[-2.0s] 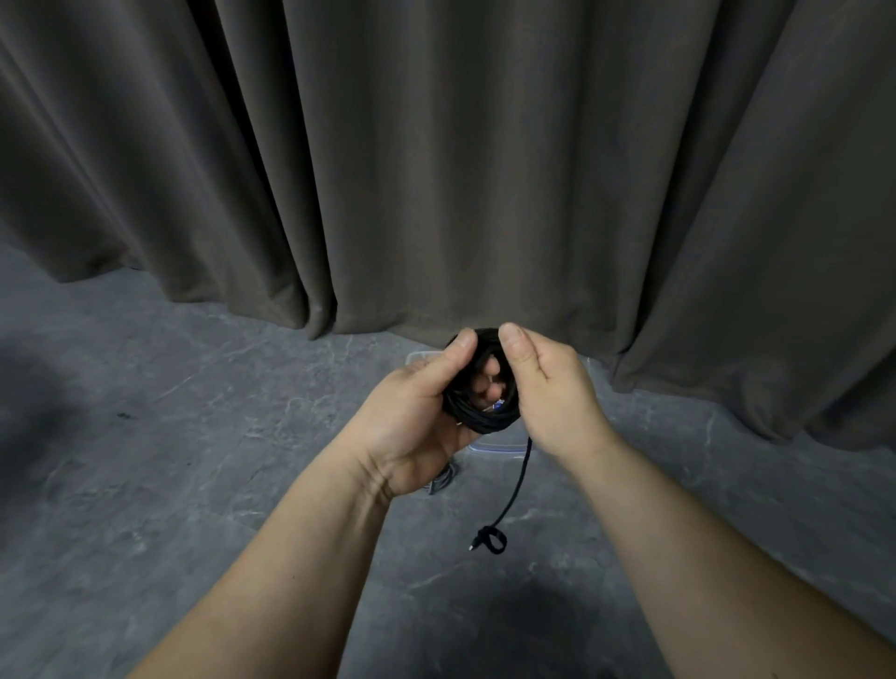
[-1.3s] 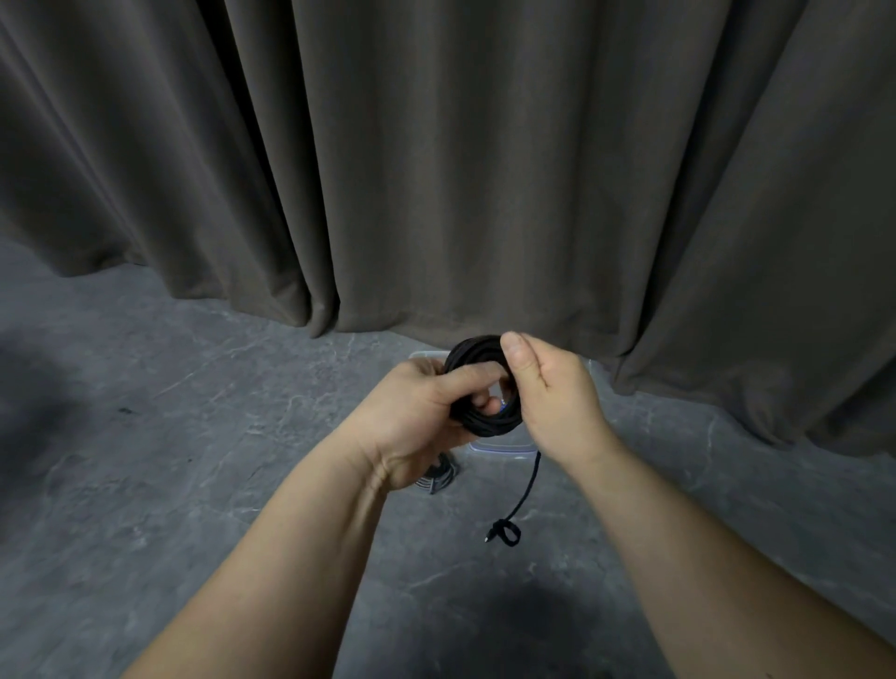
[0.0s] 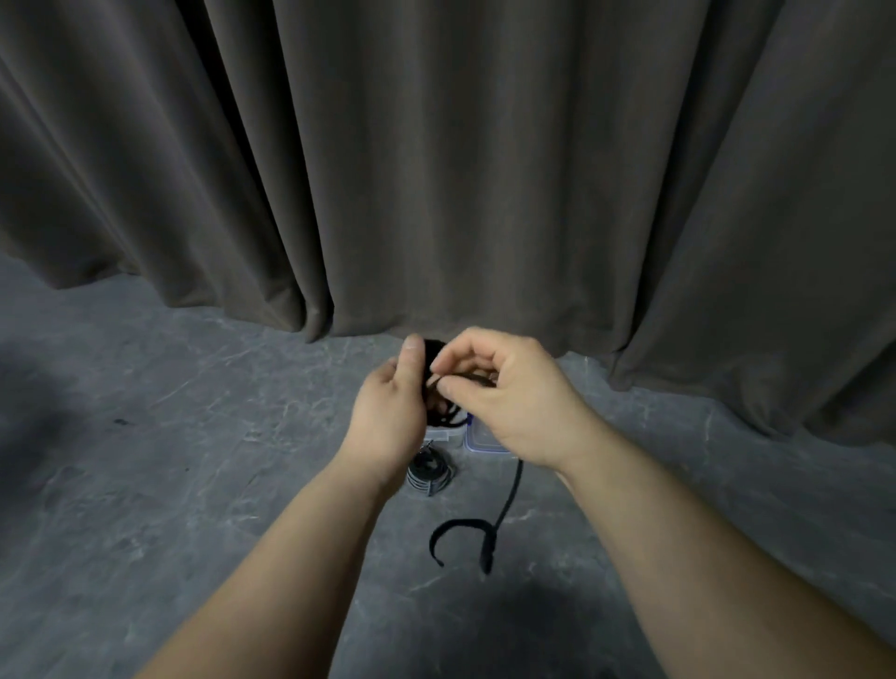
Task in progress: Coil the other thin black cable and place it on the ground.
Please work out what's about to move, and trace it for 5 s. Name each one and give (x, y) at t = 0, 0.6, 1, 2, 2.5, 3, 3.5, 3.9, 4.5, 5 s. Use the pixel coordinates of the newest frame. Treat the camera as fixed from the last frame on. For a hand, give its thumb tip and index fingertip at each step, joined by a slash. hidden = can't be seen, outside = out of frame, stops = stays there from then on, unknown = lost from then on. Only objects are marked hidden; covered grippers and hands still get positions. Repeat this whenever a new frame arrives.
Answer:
thin black USB cable with strap: (444, 384) (466, 382) (459, 379) (394, 347) (401, 348) (435, 364) (444, 361) (450, 370) (457, 415) (465, 391)
left hand: (414, 334)/(449, 378) (439, 335)/(446, 372) (441, 328)/(453, 368) (363, 312)/(377, 340) (372, 314)/(381, 341) (417, 322)/(448, 352) (461, 354)/(469, 354) (439, 348)/(446, 363) (466, 361)/(486, 384) (441, 343)/(469, 357)
right hand: (436, 385)/(430, 375) (488, 344)/(468, 342) (474, 339)/(452, 356) (490, 392)/(475, 384) (471, 390)/(452, 385) (438, 383)/(449, 380) (450, 371)/(459, 386) (486, 336)/(480, 337) (466, 345)/(453, 286) (480, 335)/(482, 332)

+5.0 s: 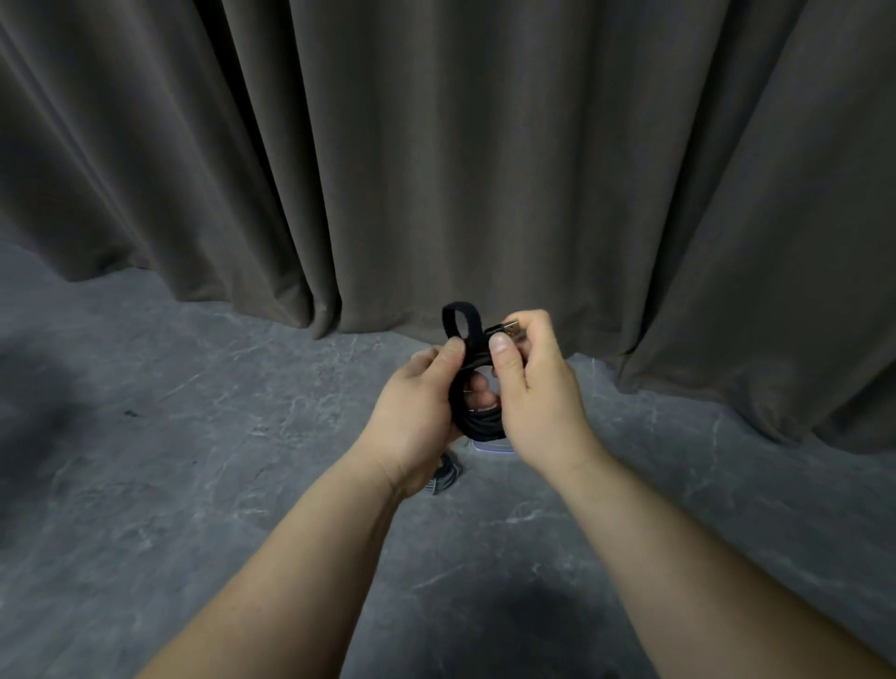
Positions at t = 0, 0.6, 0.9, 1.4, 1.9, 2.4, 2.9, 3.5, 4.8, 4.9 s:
thin black USB cable with strap: (479, 389) (473, 388) (483, 404) (490, 414) (490, 407) (486, 408) (473, 396) (459, 385) (451, 383) (450, 385)
left hand: (455, 341)/(483, 356) (445, 329)/(448, 352) (462, 341)/(457, 364) (477, 353)/(469, 374) (473, 346)/(474, 365) (471, 347)/(470, 362) (452, 337)/(451, 354) (431, 330)/(433, 345) stops
right hand: (496, 333)/(497, 331) (485, 340)/(486, 340) (491, 326)/(478, 327) (490, 333)/(497, 342) (480, 354)/(475, 358) (480, 357)/(478, 350) (485, 391)/(471, 355) (474, 370)/(480, 372) (453, 374)/(459, 384) (454, 373)/(460, 384)

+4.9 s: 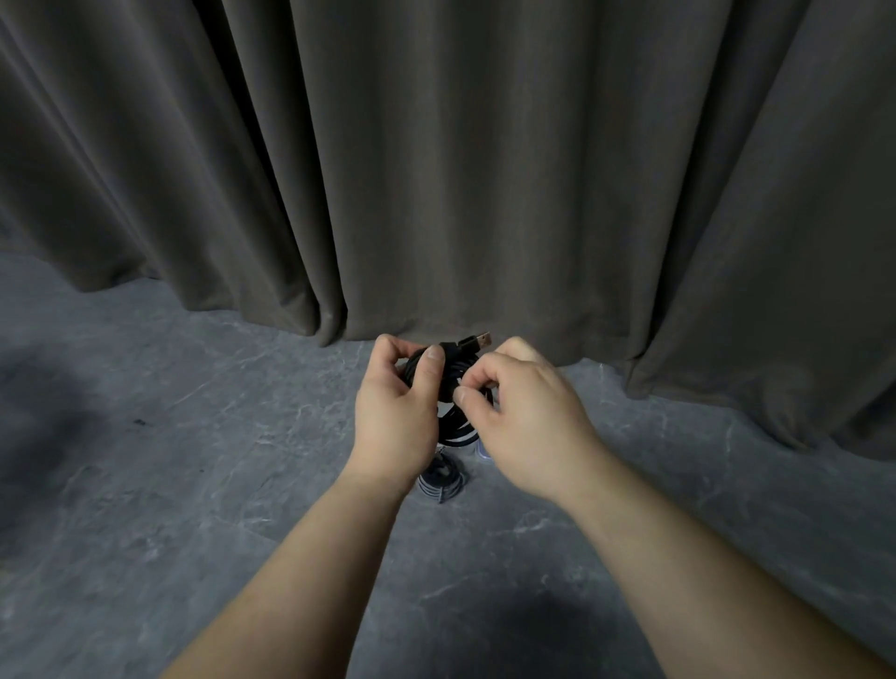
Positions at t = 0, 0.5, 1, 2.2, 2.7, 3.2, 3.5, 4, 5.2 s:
thin black USB cable with strap: (449, 395) (452, 400) (453, 402) (481, 439) (506, 440) (491, 415) (481, 417) (482, 416) (467, 362)
left hand: (434, 343)/(430, 359) (429, 346)/(426, 365) (434, 350)/(432, 369) (479, 380)/(466, 402) (497, 379)/(505, 383) (466, 355)/(488, 374) (458, 352)/(468, 392) (452, 347)/(471, 385) (452, 369)/(449, 381)
right hand: (453, 382)/(459, 393) (480, 398)/(448, 383) (470, 361)/(460, 350) (485, 365)/(489, 363) (495, 377)/(508, 363) (494, 375)/(481, 367) (487, 377)/(478, 358) (464, 370)/(459, 377) (485, 369)/(489, 361)

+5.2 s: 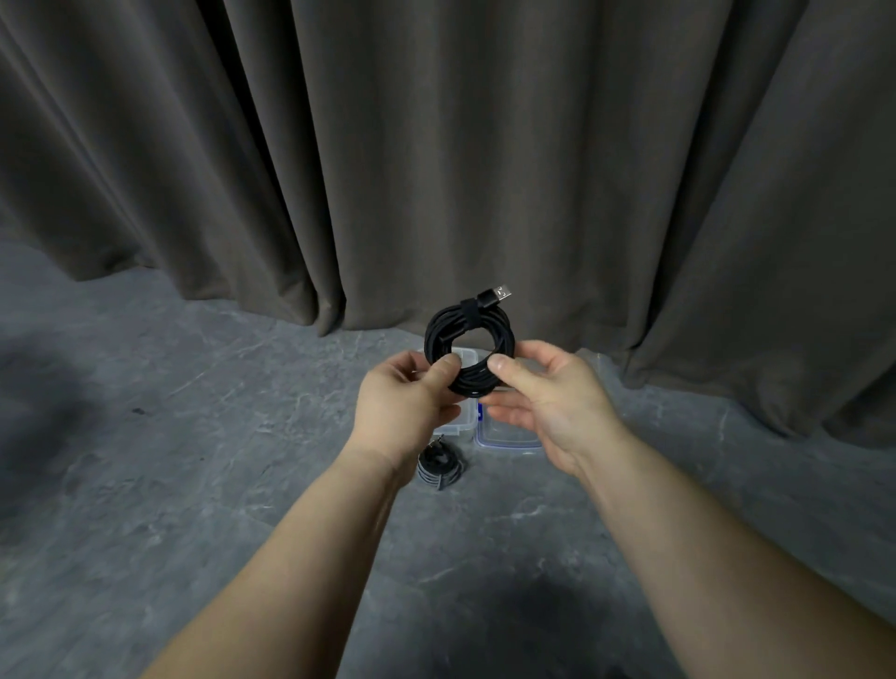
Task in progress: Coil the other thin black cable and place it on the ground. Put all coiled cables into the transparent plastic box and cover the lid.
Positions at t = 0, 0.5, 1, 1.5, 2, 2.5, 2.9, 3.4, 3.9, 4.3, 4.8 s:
thin black USB cable with strap: (469, 349) (481, 364) (454, 384) (433, 408) (386, 444) (384, 452) (381, 452) (367, 410) (435, 355) (444, 365) (445, 371)
coiled thin black cable: hidden hidden hidden hidden (387, 472) (387, 472) (382, 470) (368, 428) (433, 369) (443, 376) (444, 384)
left hand: (455, 356)/(451, 368) (463, 362)/(464, 362) (435, 391)/(435, 383) (417, 418)/(422, 413) (370, 446)/(372, 448) (370, 449)/(355, 451) (364, 450)/(358, 448) (348, 410)/(340, 407) (420, 355)/(416, 360) (431, 367)/(428, 361) (434, 372)/(429, 367)
right hand: (487, 356)/(491, 349) (491, 374)/(480, 375) (469, 391)/(474, 371) (445, 414)/(450, 404) (396, 449)/(397, 447) (399, 446)/(405, 445) (394, 448)/(400, 448) (378, 407)/(386, 400) (447, 356)/(451, 345) (456, 366)/(458, 358) (454, 372)/(462, 363)

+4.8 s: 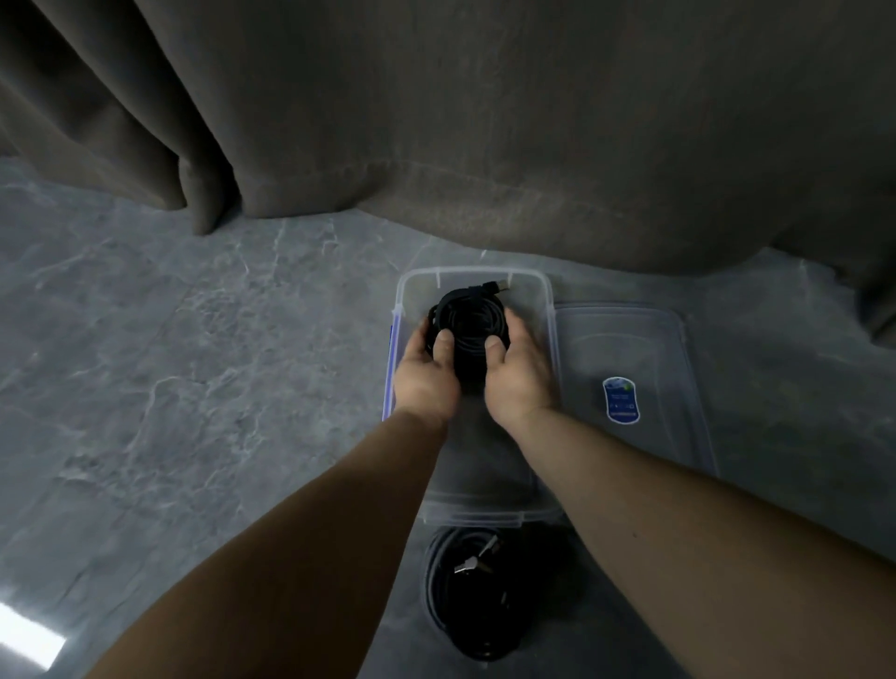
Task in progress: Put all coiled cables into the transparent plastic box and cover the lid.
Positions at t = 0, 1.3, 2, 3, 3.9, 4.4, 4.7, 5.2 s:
bundle of grey and black coiled cables: (479, 588) (480, 593) (480, 626) (476, 444) (487, 440) (487, 440) (487, 440) hidden
transparent plastic lid with blue label: (623, 402) (623, 402) (623, 402) (623, 402) (618, 402) (644, 396) (674, 376) (518, 336)
left hand: (444, 331)/(432, 313) (482, 585)/(451, 529) (465, 630)/(458, 571) (460, 428)/(443, 402) (648, 416)/(607, 368) (664, 408)/(608, 362) (696, 387)/(628, 340) (518, 353)/(457, 303)
right hand: (493, 332)/(507, 302) (505, 601)/(514, 535) (483, 664)/(501, 533) (473, 445)/(495, 378) (660, 433)/(697, 379) (690, 432)/(731, 395) (714, 406)/(763, 370) (557, 383)/(602, 326)

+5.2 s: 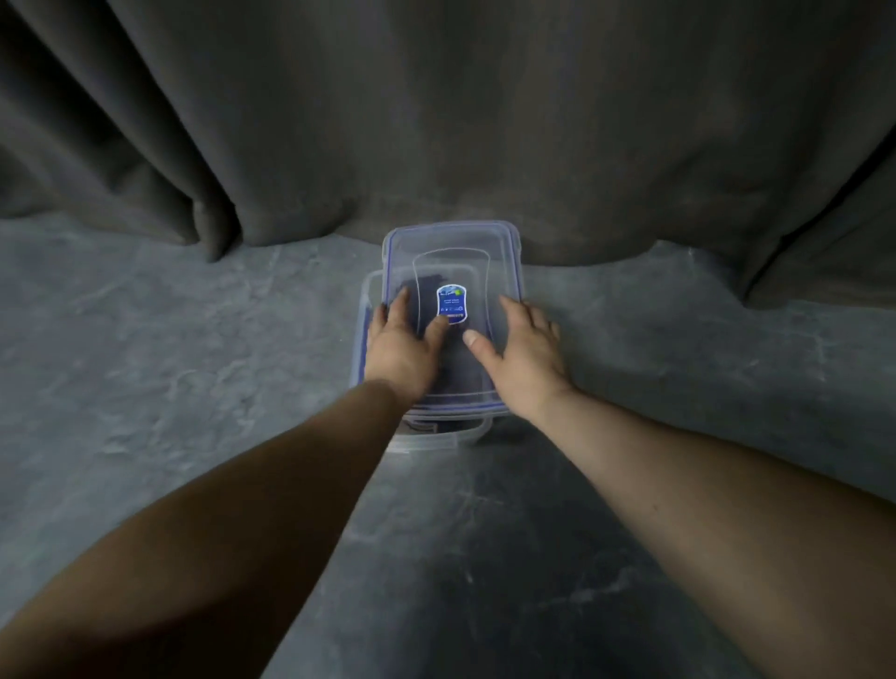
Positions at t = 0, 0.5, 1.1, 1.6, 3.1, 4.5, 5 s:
transparent plastic lid with blue label: (451, 309) (425, 342) (421, 337) stops
left hand: (442, 314)/(401, 286) (403, 374)/(370, 330) (400, 369)/(370, 325) (387, 341)/(365, 300) (366, 334)/(358, 318) (428, 344)/(429, 310) (361, 332)/(331, 325)
right hand: (468, 331)/(506, 294) (449, 374)/(477, 327) (447, 368)/(469, 320) (424, 347)/(443, 298) (473, 329)/(484, 307) (449, 333)/(471, 287) (369, 373)/(379, 322)

